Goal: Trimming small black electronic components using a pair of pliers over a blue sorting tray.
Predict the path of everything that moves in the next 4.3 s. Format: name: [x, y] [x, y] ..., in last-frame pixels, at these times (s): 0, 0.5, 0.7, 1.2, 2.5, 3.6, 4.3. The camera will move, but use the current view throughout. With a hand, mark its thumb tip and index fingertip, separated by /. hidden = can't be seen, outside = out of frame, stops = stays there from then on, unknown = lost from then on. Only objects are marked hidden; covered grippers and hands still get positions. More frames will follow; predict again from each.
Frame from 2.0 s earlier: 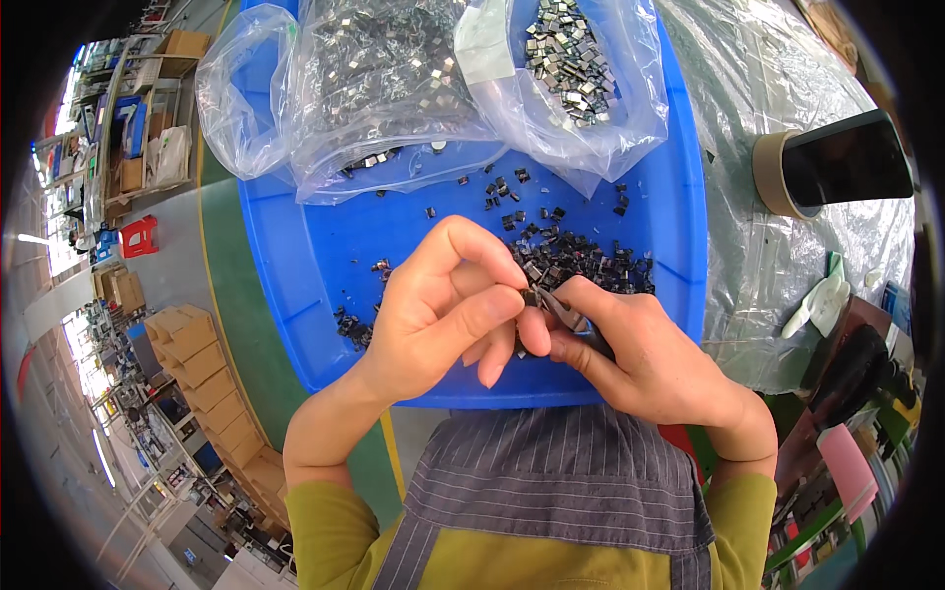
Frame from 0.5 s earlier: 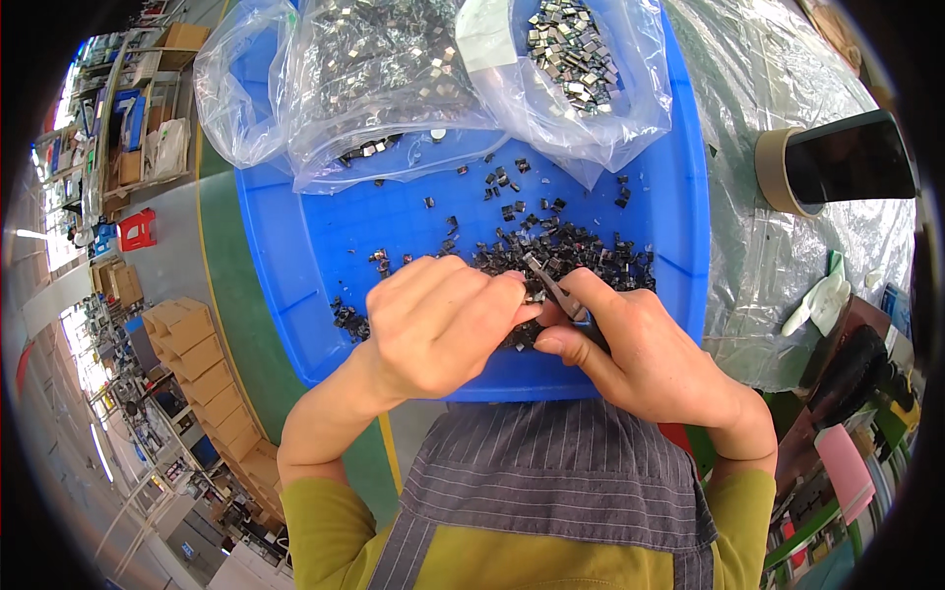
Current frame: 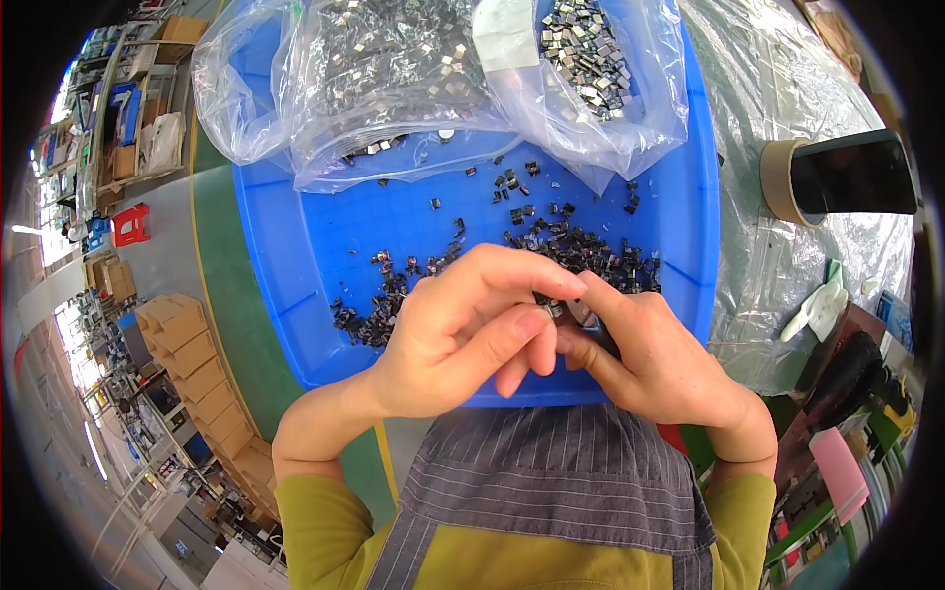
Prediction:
metal cutting pliers with dark handles: [580, 310] [577, 289] [579, 290] [578, 288] [578, 291] [569, 301] [570, 298]
small black and silver electronic component: [551, 308] [516, 282] [518, 283] [534, 281] [527, 285] stops
left hand: [538, 312]/[559, 271] [497, 289]/[512, 244] [496, 284]/[514, 246] [503, 276]/[534, 250] [507, 299]/[520, 256] [509, 306]/[521, 262] [510, 307]/[519, 263]
right hand: [557, 343]/[567, 310] [591, 311]/[571, 258] [599, 312]/[575, 252] [603, 303]/[580, 235] [606, 308]/[574, 245] [586, 320]/[574, 286] [601, 315]/[580, 269]

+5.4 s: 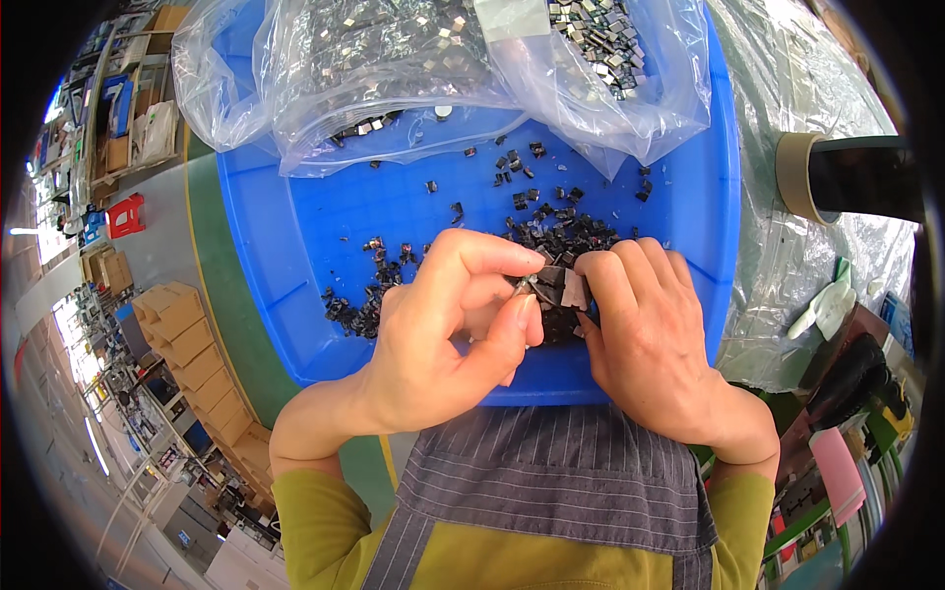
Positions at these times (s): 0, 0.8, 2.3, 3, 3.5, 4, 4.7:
small black and silver electronic component: [526, 285] [525, 285] [528, 284] [527, 285] [526, 286] [523, 288] [507, 291]
left hand: [515, 303]/[522, 253] [512, 306]/[524, 255] [507, 292]/[526, 259] [508, 296]/[524, 252] [510, 303]/[521, 254] [509, 302]/[520, 253] [491, 272]/[529, 241]
right hand: [594, 303]/[592, 287] [586, 313]/[581, 276] [573, 324]/[585, 295] [599, 310]/[591, 282] [602, 308]/[590, 269] [600, 305]/[588, 267] [603, 309]/[581, 264]

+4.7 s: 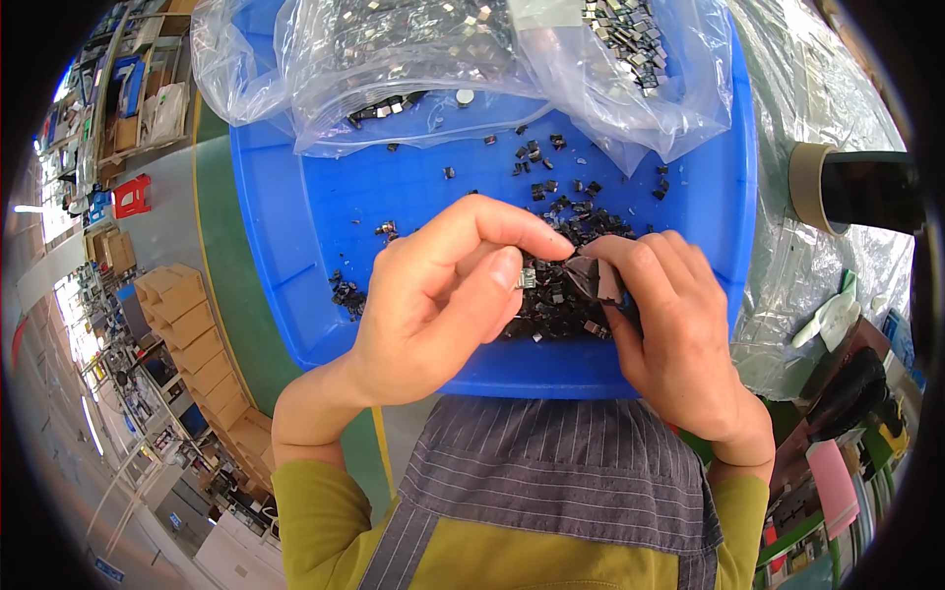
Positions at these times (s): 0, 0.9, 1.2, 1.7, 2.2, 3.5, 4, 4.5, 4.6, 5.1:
metal cutting pliers with dark handles: [604, 280] [595, 318] [602, 315] [591, 307] [589, 302] [584, 317] [580, 314] [579, 307] [583, 305] [589, 308]
small black and silver electronic component: [527, 277] [530, 330] [526, 316] [527, 310] [523, 301] hidden hidden [516, 311] [516, 311] [522, 300]
left hand: [512, 257]/[551, 229] [509, 308]/[555, 260] [509, 300]/[550, 257] [515, 289]/[550, 262] [508, 277]/[540, 254] [515, 304]/[554, 273] [512, 298]/[545, 261] [514, 280]/[545, 254] [513, 276]/[544, 256] [506, 271]/[539, 255]
right hand: [616, 304]/[599, 256] [651, 303]/[615, 248] [658, 301]/[617, 245] [645, 298]/[610, 239] [644, 297]/[611, 236] [633, 309]/[619, 254] [627, 304]/[617, 253] [621, 297]/[606, 253] stops

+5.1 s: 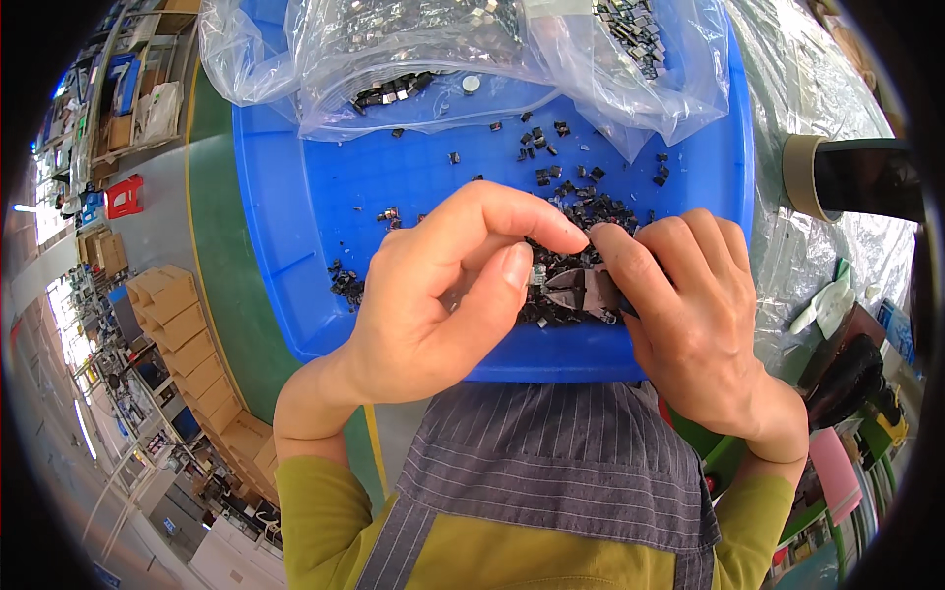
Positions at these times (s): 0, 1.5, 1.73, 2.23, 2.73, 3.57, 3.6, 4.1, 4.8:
metal cutting pliers with dark handles: [596, 289] [589, 277] [588, 275] [587, 275] [585, 274] [594, 272] [595, 272] [602, 261] [589, 285]
small black and silver electronic component: [536, 274] [531, 267] [530, 264] [528, 265] [530, 261] [532, 253] [532, 252] [541, 251] [545, 252]
left hand: [521, 245]/[550, 231] [509, 243]/[545, 235] [506, 242]/[541, 229] [504, 240]/[540, 231] [509, 240]/[541, 233] [513, 238]/[545, 219] [512, 239]/[546, 218] [524, 259]/[540, 200] [531, 266]/[547, 188]
right hand: [622, 283]/[611, 239] [636, 267]/[617, 209] [638, 265]/[615, 208] [628, 265]/[613, 209] [605, 267]/[614, 224] [637, 268]/[614, 221] [641, 269]/[614, 219] [619, 287]/[601, 237] [571, 313]/[576, 291]

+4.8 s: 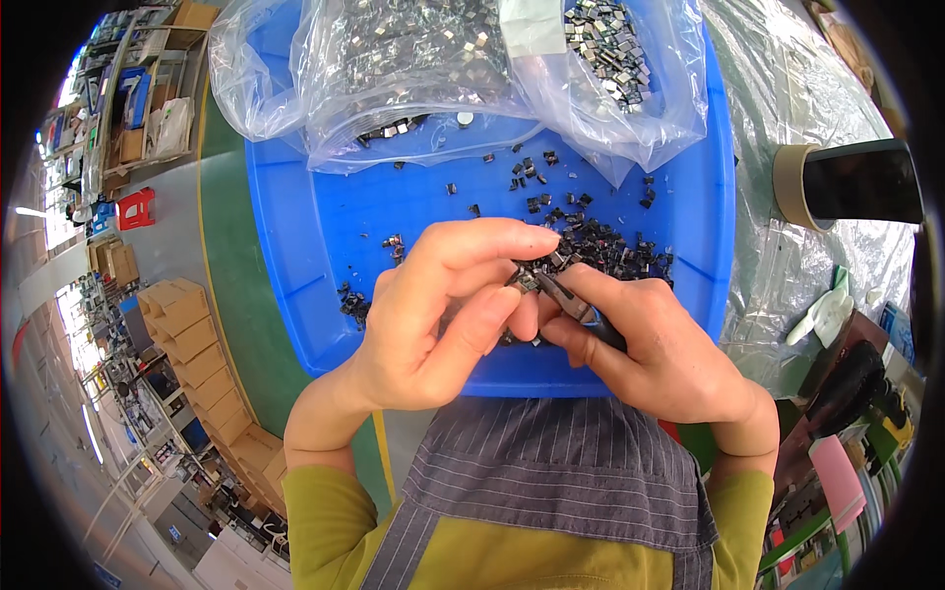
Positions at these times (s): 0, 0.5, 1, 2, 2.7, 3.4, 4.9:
metal cutting pliers with dark handles: [574, 307] [577, 322] [576, 313] [585, 304] [624, 349] [648, 342] [351, 163]
small black and silver electronic component: [524, 280] [537, 300] [537, 291] [550, 281] [549, 288] hidden hidden
left hand: [512, 294]/[526, 222] [531, 305]/[537, 214] [532, 294]/[546, 218] [520, 286]/[529, 272] [527, 288]/[534, 287] [293, 125]/[294, 92] [241, 153]/[254, 108]
right hand: [557, 334]/[562, 313] [558, 361]/[544, 342] [556, 349]/[554, 328] [570, 344]/[566, 315] [624, 338]/[627, 285] [634, 342]/[627, 313] [394, 121]/[354, 99]

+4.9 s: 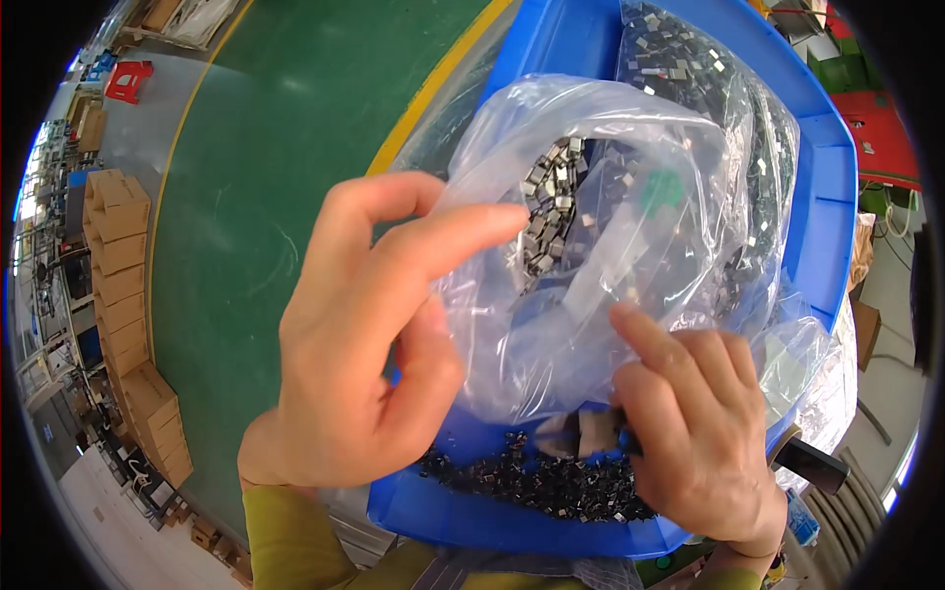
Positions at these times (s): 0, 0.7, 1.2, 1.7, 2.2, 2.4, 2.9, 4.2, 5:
metal cutting pliers with dark handles: [591, 432] [527, 558] outside outside [547, 587] [546, 558] outside [644, 546] [653, 508]
clear plastic bag with green sticker and few components: [579, 248] [519, 383] [497, 404] [477, 416] [475, 413] [458, 410] [446, 406] [531, 322] [531, 322]
left hand: [421, 311]/[478, 235] [407, 476]/[427, 430] [368, 463]/[386, 405] [380, 485]/[396, 419] [383, 480]/[410, 421] [381, 477]/[412, 424] [397, 470]/[402, 416] [543, 252]/[542, 238] [549, 236]/[545, 224]
right hand: [643, 405]/[640, 375] [568, 523]/[560, 508] [549, 546]/[529, 536] [556, 546]/[538, 539] [581, 543]/[565, 532] [594, 523]/[572, 511] [581, 523]/[557, 520] [621, 516]/[619, 514] [637, 494]/[628, 488]

